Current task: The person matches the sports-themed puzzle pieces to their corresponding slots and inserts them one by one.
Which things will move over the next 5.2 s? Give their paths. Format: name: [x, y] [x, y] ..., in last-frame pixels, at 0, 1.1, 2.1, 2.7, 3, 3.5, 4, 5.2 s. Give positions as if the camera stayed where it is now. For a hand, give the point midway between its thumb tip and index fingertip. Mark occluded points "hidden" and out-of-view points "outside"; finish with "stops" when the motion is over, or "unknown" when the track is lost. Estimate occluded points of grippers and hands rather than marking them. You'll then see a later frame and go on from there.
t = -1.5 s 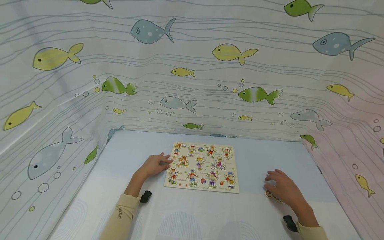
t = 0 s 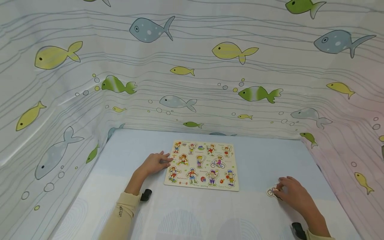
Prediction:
cyclist puzzle piece: [274, 191] [272, 189] [262, 183] [254, 177] [249, 174] [242, 171] [234, 168] [221, 163]
right hand: [274, 194] [271, 192] [263, 184] [254, 179] [248, 175] [241, 172] [232, 169] [219, 163]

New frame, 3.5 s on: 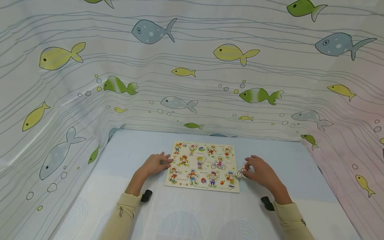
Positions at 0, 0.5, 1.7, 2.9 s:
cyclist puzzle piece: [242, 173] [235, 170] [221, 164] [217, 165]
right hand: [241, 173] [233, 170] [219, 164] [215, 165]

